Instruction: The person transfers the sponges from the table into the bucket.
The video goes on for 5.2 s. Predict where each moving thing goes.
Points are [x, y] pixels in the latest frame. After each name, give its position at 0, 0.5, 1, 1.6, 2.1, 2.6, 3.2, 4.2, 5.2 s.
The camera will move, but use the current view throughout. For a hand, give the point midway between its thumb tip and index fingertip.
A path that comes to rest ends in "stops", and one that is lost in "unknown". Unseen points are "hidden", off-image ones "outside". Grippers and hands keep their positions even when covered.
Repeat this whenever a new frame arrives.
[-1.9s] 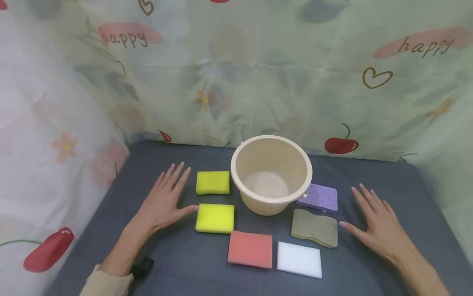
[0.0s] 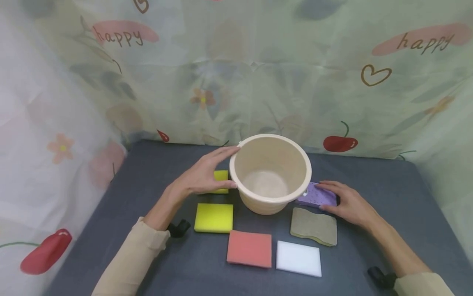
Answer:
purple sponge: [318, 195] [320, 194] [328, 189] [339, 180] [344, 172] [346, 168] [327, 159] [298, 151] [274, 156]
right hand: [315, 195] [316, 195] [324, 190] [336, 182] [342, 177] [343, 172] [326, 161] [299, 153] [276, 157]

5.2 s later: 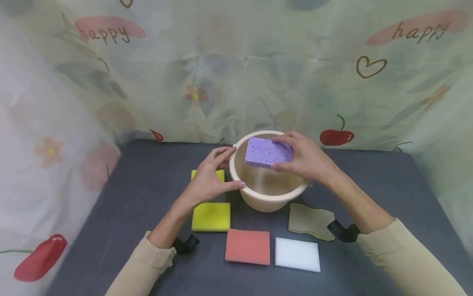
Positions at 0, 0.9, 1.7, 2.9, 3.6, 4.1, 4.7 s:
purple sponge: [269, 153] [265, 156] [266, 181] stops
right hand: [271, 154] [269, 157] [275, 154] [311, 176] [316, 197] [315, 210] [307, 218]

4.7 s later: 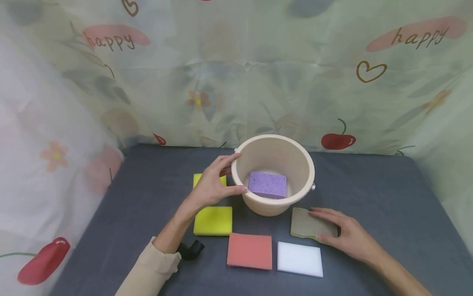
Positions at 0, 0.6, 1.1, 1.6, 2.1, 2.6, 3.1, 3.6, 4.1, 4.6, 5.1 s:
gray and yellow wavy sponge: [314, 225] [315, 225] [326, 222] [343, 218] [351, 214] [351, 204] [332, 192] [320, 180] [306, 166] [293, 158] [284, 161]
right hand: [309, 222] [309, 222] [318, 219] [336, 215] [346, 213] [348, 204] [330, 193] [316, 180] [302, 168] [290, 160] [280, 161]

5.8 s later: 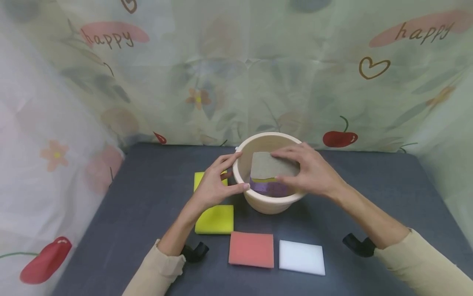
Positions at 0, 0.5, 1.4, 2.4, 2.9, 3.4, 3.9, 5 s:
gray and yellow wavy sponge: [275, 167] [271, 174] [269, 188] stops
right hand: [272, 166] [270, 173] [268, 180] [299, 185] [306, 200] [305, 213] [303, 230] [296, 256]

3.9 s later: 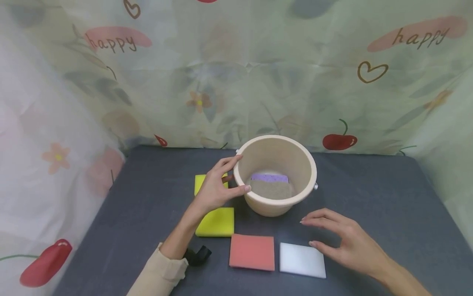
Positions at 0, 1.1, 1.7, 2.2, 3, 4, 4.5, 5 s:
white sponge: [302, 260] [302, 260] [302, 259] [302, 257] [305, 242] [309, 220] [308, 195] [299, 177]
right hand: [303, 232] [297, 258] [294, 261] [295, 258] [299, 244] [307, 225] [305, 201] [297, 183]

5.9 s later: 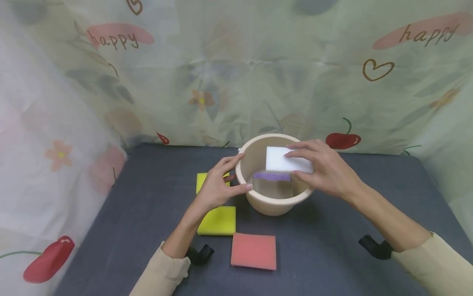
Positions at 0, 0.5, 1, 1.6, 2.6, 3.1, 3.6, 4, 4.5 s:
white sponge: [289, 160] [283, 158] [282, 156] [280, 169] stops
left hand: [247, 169] [246, 168] [248, 168] [248, 169] [247, 168] [236, 175] [233, 196] [239, 217] [244, 241]
right hand: [288, 166] [281, 166] [280, 161] [277, 163] [284, 163] [291, 161] [302, 162] [305, 164] [307, 164]

